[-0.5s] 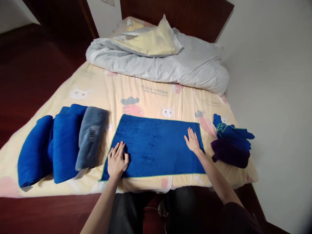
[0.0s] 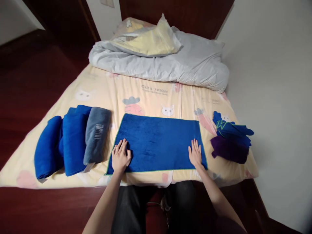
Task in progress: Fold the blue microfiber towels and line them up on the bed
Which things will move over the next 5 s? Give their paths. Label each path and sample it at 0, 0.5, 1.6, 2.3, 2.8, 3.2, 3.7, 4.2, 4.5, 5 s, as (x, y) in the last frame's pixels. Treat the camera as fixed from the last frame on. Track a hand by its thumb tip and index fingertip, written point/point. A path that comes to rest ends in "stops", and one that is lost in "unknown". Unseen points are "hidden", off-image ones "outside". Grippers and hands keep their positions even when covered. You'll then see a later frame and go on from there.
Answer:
blue towel with green trim: (158, 144) (158, 144) (158, 144) (158, 144) (162, 145) (163, 145) (172, 152) (201, 170) (208, 190) outside
left hand: (129, 150)/(128, 141) (133, 176)/(126, 164) (135, 209)/(131, 192) (164, 131)/(165, 128) (167, 120)/(168, 119) (168, 116)/(168, 115) (172, 112)/(173, 111) (168, 111)/(162, 105) (143, 138)/(139, 124) unknown
right hand: (190, 147)/(192, 140) (192, 190)/(194, 179) (163, 181)/(164, 179) (167, 174)/(160, 170) (165, 169)/(162, 167) (166, 170)/(163, 168) (181, 186)/(175, 183) (269, 209)/(251, 202) outside/(300, 193) outside/(310, 223)

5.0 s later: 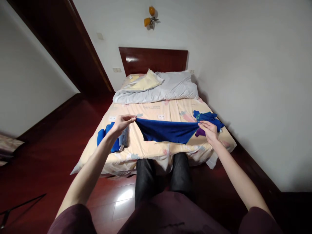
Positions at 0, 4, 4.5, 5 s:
blue towel with green trim: (166, 130) (159, 144) stops
left hand: (138, 119)/(136, 118) (142, 130)/(144, 131) (141, 130)/(141, 131) (144, 131)/(143, 132)

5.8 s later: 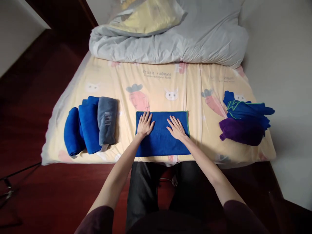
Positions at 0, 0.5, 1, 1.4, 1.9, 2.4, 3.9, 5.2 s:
blue towel with green trim: (162, 134) (162, 134) (162, 134) (162, 134) (163, 136) (163, 135) (163, 139) (164, 141)
left hand: (153, 121)/(151, 113) (159, 133)/(157, 124) (159, 144)/(158, 134) (144, 154)/(140, 143) (136, 161)/(136, 152) unknown
right hand: (170, 124)/(170, 117) (167, 132)/(169, 123) (170, 143)/(171, 134) (184, 148)/(187, 139) (192, 160)/(190, 150) (192, 159)/(190, 150) (191, 151)/(190, 152) unknown

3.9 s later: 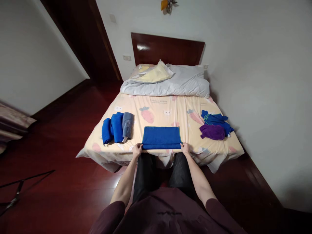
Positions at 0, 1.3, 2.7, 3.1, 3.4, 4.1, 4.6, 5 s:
left hand: (142, 145)/(142, 145) (143, 146)/(141, 145) (146, 150)/(149, 146) (143, 151)/(147, 147) (144, 147)/(145, 145) (143, 143)/(143, 145) stops

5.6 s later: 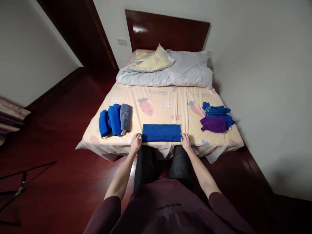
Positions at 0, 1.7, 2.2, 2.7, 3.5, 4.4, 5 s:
blue towel with green trim: (162, 133) (162, 135) (162, 136) stops
left hand: (143, 138)/(143, 135) (143, 139)/(143, 138) (142, 138)/(141, 138) (142, 138)/(141, 138) (147, 143)/(149, 136) (142, 144)/(145, 141) (143, 139)/(142, 140)

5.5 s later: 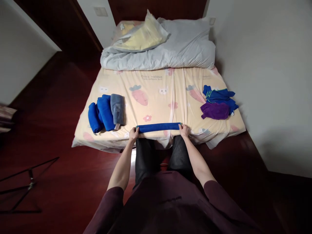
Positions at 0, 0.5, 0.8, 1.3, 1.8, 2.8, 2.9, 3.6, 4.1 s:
blue towel with green trim: (159, 127) (159, 127) (159, 128) (160, 127) (159, 126) (155, 112) (150, 111) (119, 105) (121, 104)
left hand: (139, 128)/(138, 130) (139, 128)/(138, 129) (137, 131)/(134, 129) (149, 128)/(149, 130) (140, 121)/(140, 124) (162, 128)/(156, 121) (156, 128)/(149, 120) (130, 121)/(126, 118) (130, 121)/(127, 118)
right hand: (179, 125)/(180, 127) (178, 124)/(179, 127) (179, 126)/(181, 126) (182, 132)/(184, 129) (174, 130)/(176, 122) (142, 109)/(149, 109) (132, 108)/(140, 108) (95, 100)/(105, 100) (100, 101)/(109, 101)

